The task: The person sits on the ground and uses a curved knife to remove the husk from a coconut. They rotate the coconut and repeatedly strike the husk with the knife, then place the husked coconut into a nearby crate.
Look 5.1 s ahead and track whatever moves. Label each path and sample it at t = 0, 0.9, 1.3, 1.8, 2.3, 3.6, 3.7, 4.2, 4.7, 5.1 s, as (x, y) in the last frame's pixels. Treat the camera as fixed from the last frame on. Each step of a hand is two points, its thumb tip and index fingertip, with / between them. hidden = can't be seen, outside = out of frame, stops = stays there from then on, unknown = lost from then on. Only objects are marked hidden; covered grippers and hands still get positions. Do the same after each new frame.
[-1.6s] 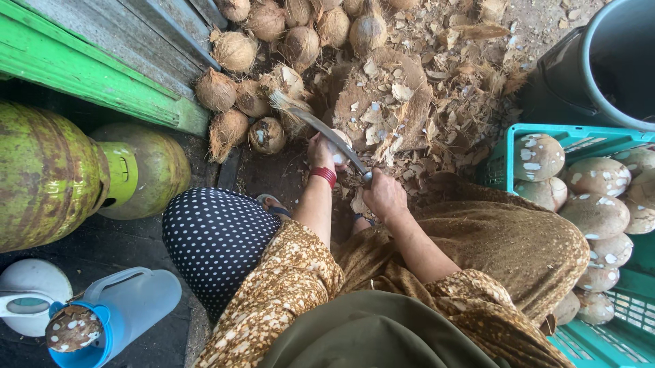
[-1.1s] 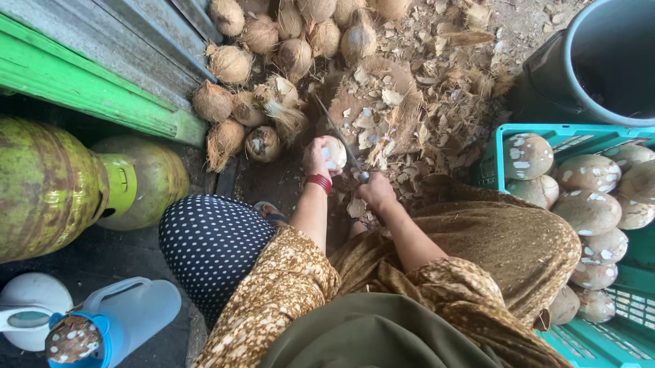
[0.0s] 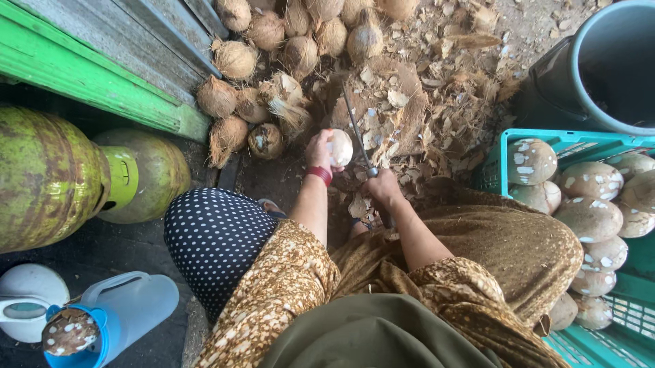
curved knife: (359, 141) (355, 138) (338, 138) (353, 140) (348, 137) (376, 129) (376, 129) (374, 148) (372, 144) (369, 141)
pale peeled coconut: (338, 148) (337, 151) (338, 151) (333, 153) (441, 157) (585, 161) stops
left hand: (328, 127)/(331, 128) (330, 130)/(333, 136) (329, 122)/(333, 133) (324, 133)/(331, 134) (430, 126)/(446, 130) (316, 170)/(301, 158) (317, 161)/(296, 152) (319, 119)/(280, 132) (323, 132)/(288, 124) (317, 136)/(277, 122)
right hand: (367, 185)/(368, 184) (368, 184)/(372, 178) (358, 185)/(363, 174) (363, 188)/(369, 182) (353, 187)/(361, 178) (368, 180)/(366, 181) (366, 184)/(366, 185) (364, 194)/(370, 194) (362, 194)/(368, 193) (364, 190)/(366, 190)

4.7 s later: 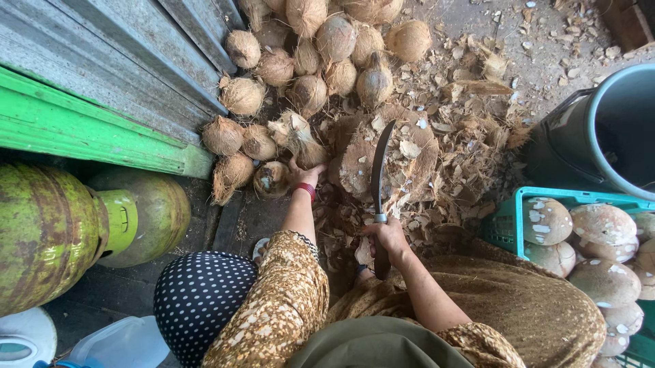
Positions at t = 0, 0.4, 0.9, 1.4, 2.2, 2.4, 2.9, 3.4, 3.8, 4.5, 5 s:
curved knife: (377, 179) (373, 175) (373, 135) (378, 151) (386, 125) (378, 160) (376, 162) (369, 165) (380, 147) (423, 133) (447, 117)
brown fibrous coconut: (308, 152) (301, 154) (335, 157) (347, 170) (353, 164) (353, 162) (354, 163) (354, 170) (348, 172) (356, 160) (366, 164)
left hand: (326, 163)/(291, 153) (320, 167)/(281, 152) (320, 135)/(324, 146) (349, 140)/(321, 150) (372, 173)/(337, 130) (362, 173)/(325, 131) (355, 177)/(330, 131) (338, 178)/(345, 129) (337, 169)/(349, 134) (365, 183)/(331, 136) (361, 180)/(345, 130)
right hand: (365, 230)/(371, 229) (368, 225)/(369, 224) (367, 192)/(368, 181) (368, 199)/(373, 191) (374, 189)/(383, 183) (368, 192)/(375, 189) (368, 202)/(371, 198) (369, 209)/(366, 211) (380, 200)/(389, 191) (402, 186)/(408, 185) (394, 185)/(407, 183)

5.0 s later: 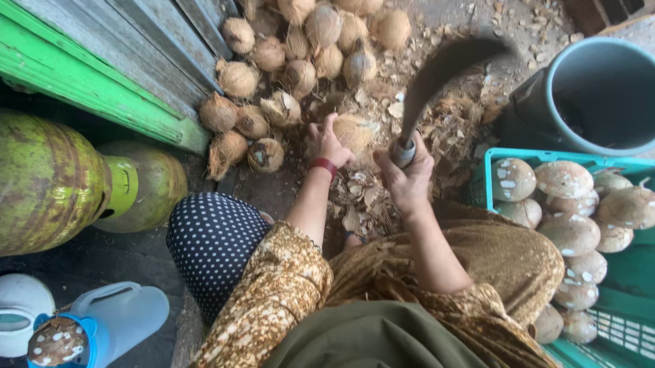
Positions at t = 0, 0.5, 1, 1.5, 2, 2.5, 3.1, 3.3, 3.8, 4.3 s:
curved knife: (425, 92) (414, 114) (395, 127) (367, 105) (363, 123) (367, 134) (359, 134) (367, 130) (372, 133) (363, 112)
brown fibrous coconut: (352, 135) (349, 134) (351, 144) (348, 144) (343, 144) (348, 146) (342, 138) (349, 136) (309, 125) (341, 141)
left hand: (351, 162)/(335, 115) (349, 162)/(332, 116) (336, 163)/(346, 120) (350, 169)/(335, 120) (349, 165)/(333, 118) (322, 158)/(335, 118) (348, 163)/(335, 118) (347, 153)/(334, 117) (324, 129)/(280, 113) (346, 164)/(329, 117)
right hand: (379, 158)/(391, 155) (372, 162)/(377, 154) (378, 164)/(381, 156) (367, 168)/(376, 157) (368, 181)/(373, 173) (366, 188)/(372, 182) (370, 170)/(373, 172) (364, 185)/(369, 180) (377, 176)/(372, 170) (365, 174)/(370, 164)

